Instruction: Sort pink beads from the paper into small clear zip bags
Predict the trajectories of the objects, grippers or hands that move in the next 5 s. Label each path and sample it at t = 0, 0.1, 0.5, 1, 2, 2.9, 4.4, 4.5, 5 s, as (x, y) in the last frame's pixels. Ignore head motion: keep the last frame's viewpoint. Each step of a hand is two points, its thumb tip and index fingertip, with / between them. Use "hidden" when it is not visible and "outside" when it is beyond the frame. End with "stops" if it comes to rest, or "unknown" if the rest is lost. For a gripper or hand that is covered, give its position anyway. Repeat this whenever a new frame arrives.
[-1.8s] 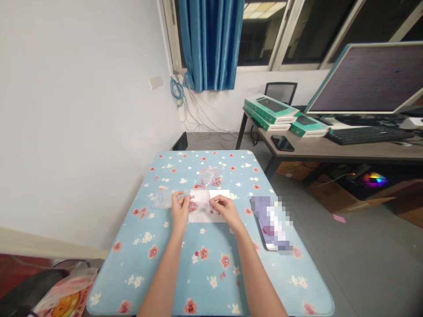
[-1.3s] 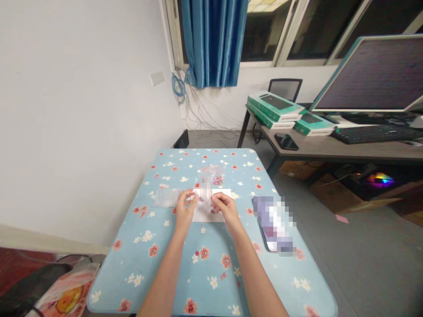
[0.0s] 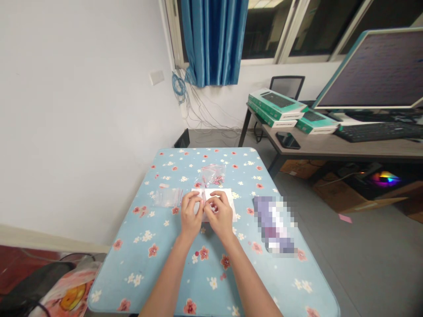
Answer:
bunch of pink beads: hidden hidden hidden hidden hidden (203, 209) (193, 201) stops
left hand: (201, 201)/(202, 202) (201, 202)/(202, 202) (200, 201)/(202, 202) (198, 203)/(200, 205) (210, 207)/(204, 195) (205, 208)/(204, 191) (197, 205)/(189, 185) (194, 204)/(187, 185) (187, 195)/(192, 185)
right hand: (207, 203)/(206, 206) (207, 203)/(206, 206) (209, 203)/(208, 205) (216, 201)/(213, 203) (211, 198)/(207, 194) (215, 197)/(211, 198) (207, 206)/(205, 192) (206, 205)/(205, 191) (216, 194)/(209, 193)

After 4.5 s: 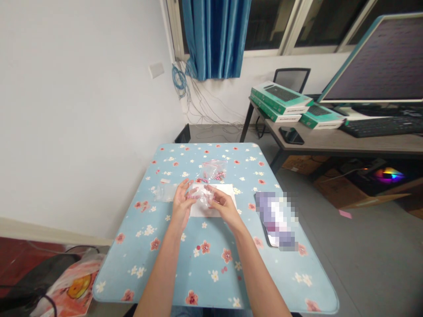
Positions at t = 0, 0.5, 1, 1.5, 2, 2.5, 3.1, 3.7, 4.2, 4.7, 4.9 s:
small clear zip bag: (202, 196) (204, 194) (212, 196) (215, 193) (208, 194) (183, 187) (186, 185) (188, 185) (184, 184) (164, 191) (165, 191)
bunch of pink beads: (194, 195) (195, 196) (219, 199) (217, 202) (216, 203) (227, 200) (223, 199) stops
left hand: (196, 199)/(188, 180) (189, 190)/(194, 180) (188, 193)/(198, 181) (189, 194)/(194, 180) (212, 203)/(204, 188) (176, 188)/(178, 180) (177, 186)/(179, 180) (180, 187)/(182, 181) (175, 186)/(175, 180) (162, 190)/(148, 184) (169, 186)/(163, 178)
right hand: (208, 201)/(206, 186) (218, 189)/(210, 188) (221, 190)/(217, 189) (217, 193)/(216, 190) (215, 191)/(214, 194) (229, 186)/(226, 193) (220, 179)/(223, 191) (223, 178)/(222, 189) (232, 175)/(221, 180) (235, 175)/(224, 179) (235, 175)/(224, 179)

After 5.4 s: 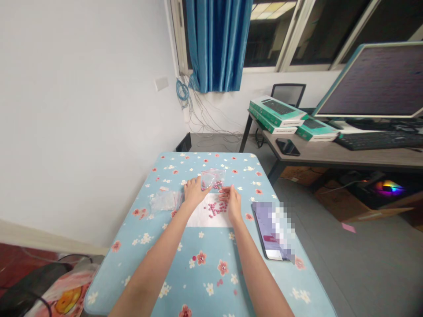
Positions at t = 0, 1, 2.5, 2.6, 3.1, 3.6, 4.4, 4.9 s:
small clear zip bag: (206, 180) (203, 185) (210, 204) (210, 204) (209, 205) (208, 207) (210, 204) (210, 201)
bunch of pink beads: hidden hidden hidden hidden hidden hidden (201, 209) (217, 202)
left hand: (209, 188)/(201, 177) (203, 189)/(206, 187) (213, 212)/(213, 211) (213, 213)/(213, 213) (207, 210)/(210, 212) (205, 211)/(203, 205) (207, 213)/(198, 186) (203, 207)/(193, 183)
right hand: (232, 184)/(222, 188) (229, 185)/(221, 190) (212, 206)/(212, 211) (212, 205)/(211, 211) (210, 206)/(209, 210) (215, 204)/(215, 211) (221, 200)/(219, 195) (221, 199)/(220, 197)

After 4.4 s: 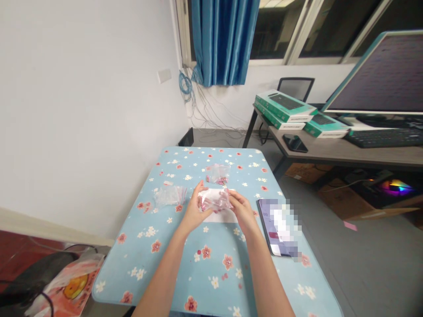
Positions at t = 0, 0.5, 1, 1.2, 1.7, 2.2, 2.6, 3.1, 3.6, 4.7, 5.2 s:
small clear zip bag: (215, 200) (215, 196) (216, 199) (216, 199) (212, 197) (206, 194) (196, 187) (191, 187) (190, 188) (188, 189) (172, 189)
bunch of pink beads: (206, 204) (222, 197) (220, 202) (220, 203) (216, 207) (210, 214) (223, 206) hidden hidden (218, 200) (220, 203)
left hand: (212, 208)/(203, 181) (208, 202)/(198, 178) (204, 197)/(200, 181) (205, 199)/(202, 183) (202, 197)/(197, 185) (192, 192)/(187, 181) (181, 188)/(176, 180) (176, 187)/(171, 179) (176, 187)/(170, 179) (175, 186)/(170, 179) (163, 188)/(154, 181)
right hand: (226, 195)/(224, 191) (226, 195)/(225, 192) (223, 196)/(226, 193) (223, 197)/(225, 193) (218, 200)/(218, 194) (208, 205)/(207, 200) (222, 191)/(223, 202) (206, 191)/(208, 198) (207, 193)/(209, 198) (217, 186)/(216, 195) (254, 188)/(246, 195)

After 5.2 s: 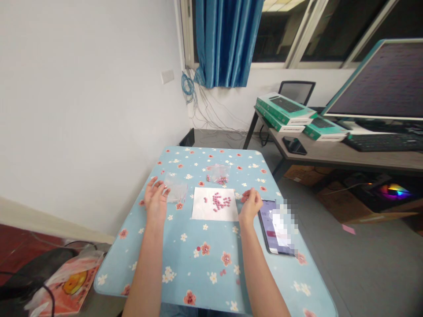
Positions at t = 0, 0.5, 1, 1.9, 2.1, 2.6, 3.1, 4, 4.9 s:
small clear zip bag: (213, 173) (213, 173) (215, 174) (215, 184) (218, 192) (213, 196) (211, 199) stops
bunch of pink beads: hidden hidden hidden (206, 195) (210, 197) (205, 198) (202, 201) (204, 201) (207, 204)
left hand: (165, 185)/(157, 178) (157, 196)/(151, 190) (211, 185)/(214, 176) (208, 190)/(206, 187) (211, 194)/(209, 187) (203, 189)/(198, 185) (210, 196)/(211, 194) (208, 197)/(210, 200) (207, 195)/(207, 197)
right hand: (254, 188)/(246, 195) (255, 187)/(247, 194) (255, 187)/(247, 193) (230, 187)/(226, 184) (232, 187)/(225, 189) (226, 195)/(226, 198) (213, 198)/(214, 201) (214, 197)/(213, 202) (211, 200)/(209, 195)

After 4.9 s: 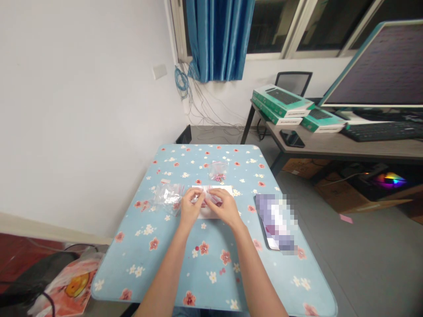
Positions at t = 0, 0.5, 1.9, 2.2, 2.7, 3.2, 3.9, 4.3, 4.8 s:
small clear zip bag: (206, 196) (207, 192) (205, 193) (196, 186) (195, 186) (194, 186) (195, 186) (194, 186) (173, 189)
bunch of pink beads: (204, 203) (210, 198) (217, 199) (222, 196) hidden hidden (217, 196) (213, 199) (213, 199)
left hand: (203, 194)/(204, 196) (201, 191)/(198, 185) (196, 191)/(188, 180) (186, 189)/(178, 178) (185, 188)/(178, 178) (185, 188)/(178, 178) (185, 189)/(178, 178) (183, 189)/(176, 178) (161, 187)/(153, 177)
right hand: (208, 199)/(206, 194) (217, 188)/(215, 187) (216, 190)/(216, 190) (226, 187)/(224, 188) (220, 183)/(222, 195) (214, 188)/(215, 193) (220, 183)/(213, 189) (216, 186)/(208, 188) (217, 186)/(207, 187)

